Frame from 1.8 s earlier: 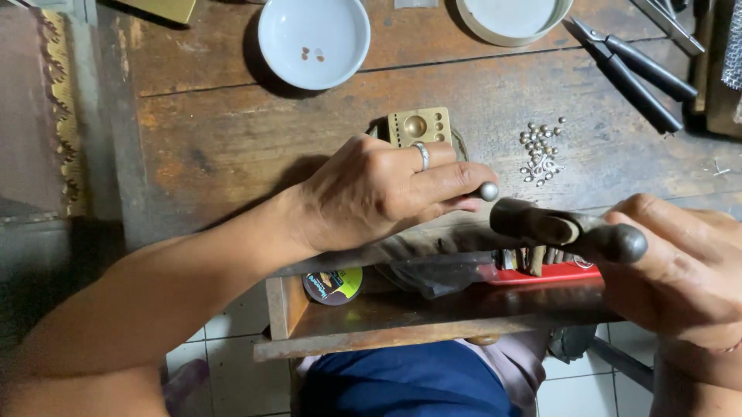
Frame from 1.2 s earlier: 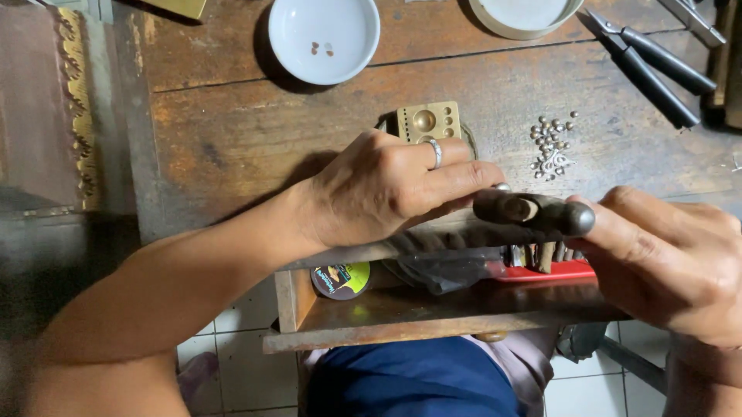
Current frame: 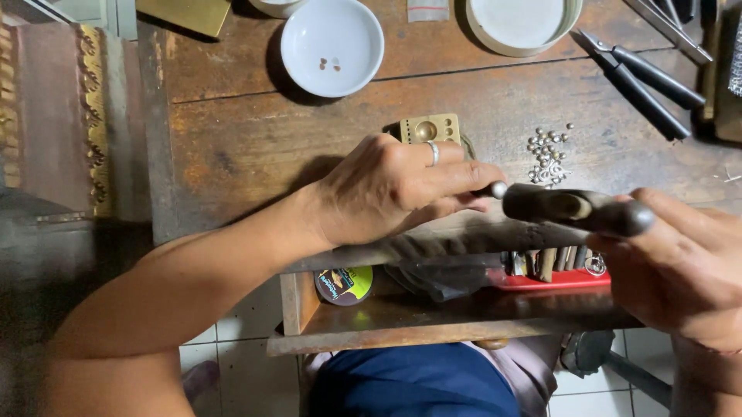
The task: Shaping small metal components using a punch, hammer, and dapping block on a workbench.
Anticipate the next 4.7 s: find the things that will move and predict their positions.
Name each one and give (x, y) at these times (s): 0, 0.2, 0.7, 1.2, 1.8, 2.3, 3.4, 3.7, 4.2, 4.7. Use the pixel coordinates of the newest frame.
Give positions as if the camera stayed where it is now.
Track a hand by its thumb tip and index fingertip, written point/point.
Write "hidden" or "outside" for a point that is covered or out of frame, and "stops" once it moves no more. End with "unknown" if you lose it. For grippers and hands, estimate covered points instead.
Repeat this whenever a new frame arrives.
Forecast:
ball-peen hammer: (574, 208) (575, 198) (576, 201) (565, 210) (507, 211) (521, 209) (534, 211) (526, 203) (510, 201) (536, 199)
right hand: (600, 216)/(597, 205) (597, 210)/(597, 205) (606, 225)/(594, 218) (574, 214)/(587, 233) (594, 231)/(559, 214) (584, 223)/(569, 204) (593, 232)/(585, 212) (569, 254)/(577, 205) (578, 235)/(559, 204) (594, 223)/(585, 208)

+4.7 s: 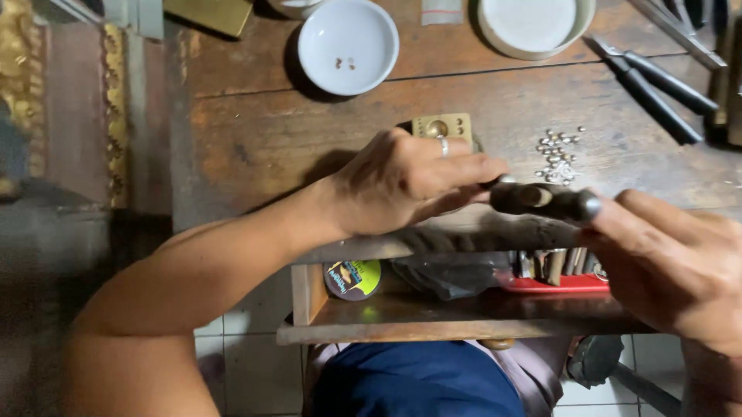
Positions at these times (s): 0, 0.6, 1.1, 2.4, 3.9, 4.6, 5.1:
ball-peen hammer: (543, 200) (534, 211) (537, 201) (671, 236) (523, 197) (527, 199) (539, 202)
left hand: (480, 179)/(506, 166) (492, 183)/(506, 174) (493, 185)/(510, 173) (501, 194)/(505, 172) (491, 193)/(508, 175) (492, 188)/(511, 177) (496, 183)/(515, 175)
right hand: (600, 224)/(590, 210) (577, 222)/(583, 203) (605, 223)/(579, 197) (641, 280)/(619, 254) (583, 223)/(570, 196) (582, 219)/(569, 197) (593, 212)/(588, 197)

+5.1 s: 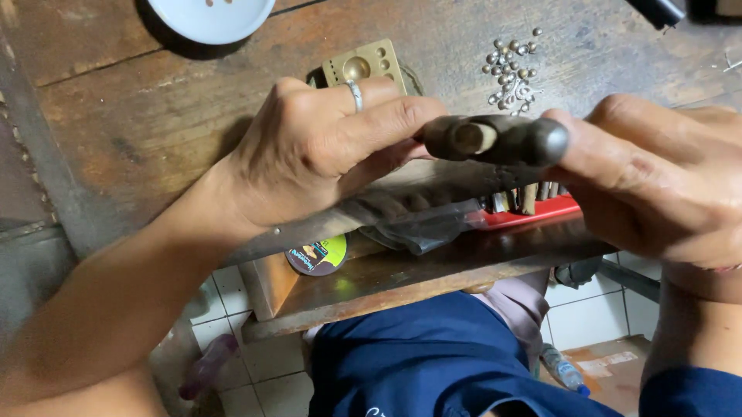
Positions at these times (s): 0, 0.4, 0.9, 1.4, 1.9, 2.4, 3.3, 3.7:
ball-peen hammer: (489, 139) (487, 151) (472, 134) (450, 166) (449, 168) (448, 171) (450, 171) (523, 127)
steel dapping punch: hidden (434, 120) (430, 133) (427, 146) (428, 149) (426, 152) (424, 154) (423, 121)
left hand: (424, 130)/(448, 114) (420, 132)/(440, 115) (415, 138)/(443, 113) (411, 141)/(436, 132) (410, 140)/(435, 132) (415, 148)/(438, 127) (411, 147)/(435, 140) (427, 139)/(431, 110)
right hand: (557, 139)/(546, 124) (551, 159)/(545, 133) (530, 156)/(526, 123) (500, 210)/(496, 149) (499, 213)/(496, 150) (496, 213)/(496, 152) (493, 220)/(495, 152) (569, 139)/(577, 110)

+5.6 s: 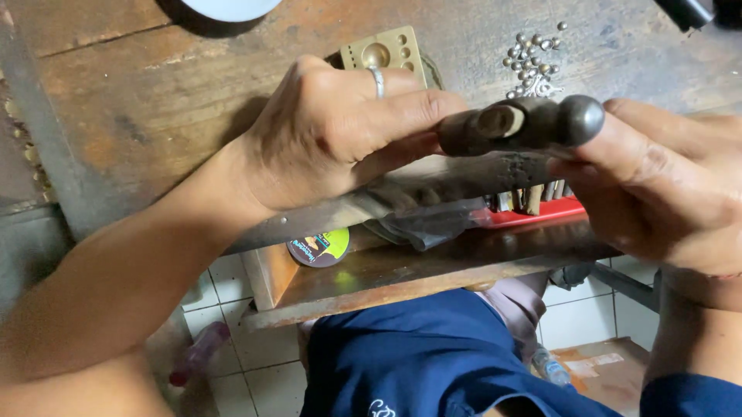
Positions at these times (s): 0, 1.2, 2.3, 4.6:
ball-peen hammer: (516, 125) (545, 148) (567, 173) (587, 144)
right hand: (575, 141)/(561, 114) (564, 173)/(600, 149) (601, 179)/(607, 182) (650, 161)/(660, 145)

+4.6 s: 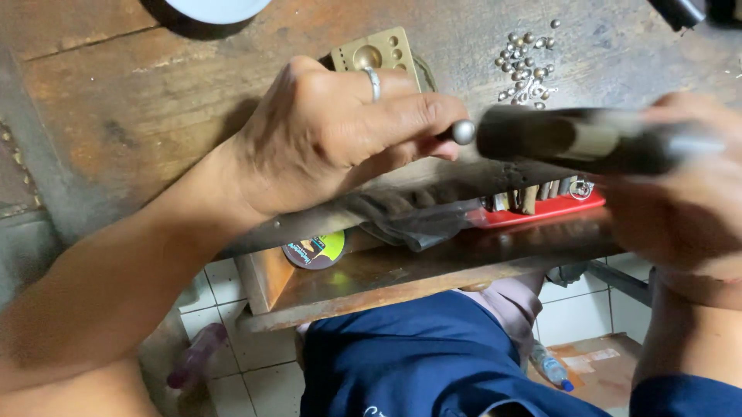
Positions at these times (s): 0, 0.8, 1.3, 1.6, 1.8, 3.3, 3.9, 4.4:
ball-peen hammer: (589, 139) (514, 133) (517, 139) (655, 154) (673, 172) (547, 139) (575, 125) (573, 153)
steel dapping punch: (459, 132) hidden hidden (451, 96) (455, 111) (457, 120) (452, 81) (461, 131)
left hand: (453, 136)/(464, 107) (442, 125)/(461, 110) (442, 126)/(466, 110) (458, 129)/(450, 87) (455, 135)/(457, 103) (437, 133)/(467, 109) (456, 118)/(446, 78) (449, 136)/(464, 112)
right hand: (654, 155)/(664, 140) (599, 153)/(598, 138) (558, 149)/(562, 123) (688, 175)/(690, 157) (650, 177)/(651, 159) (576, 144)/(594, 146) (629, 142)/(649, 161) (624, 160)/(623, 170)

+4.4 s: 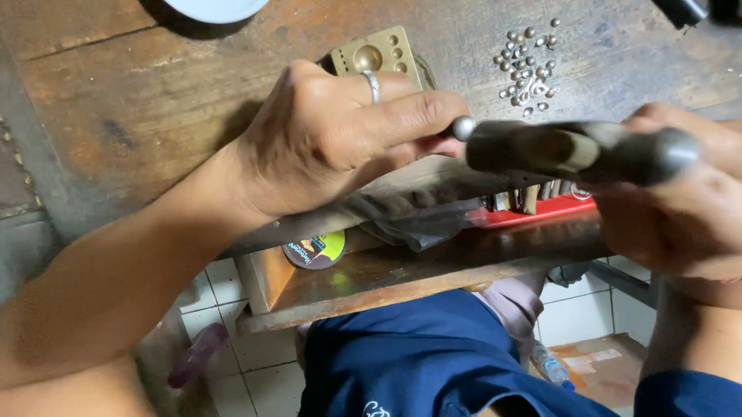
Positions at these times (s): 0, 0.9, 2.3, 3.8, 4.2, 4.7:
ball-peen hammer: (573, 151) (497, 144) (504, 139) (581, 137) (624, 110) (519, 134)
steel dapping punch: (460, 129) (451, 117) hidden (455, 128) (449, 95) (453, 106)
left hand: (448, 134)/(463, 110) (433, 133)/(457, 113) (437, 134)/(462, 110) (449, 141)/(466, 108) (453, 130)/(456, 89) (462, 138)/(472, 107)
right hand: (623, 157)/(623, 168) (572, 144)/(553, 121) (570, 157)/(562, 128) (635, 151)/(644, 162) (652, 143)/(629, 144) (584, 168)/(596, 158)

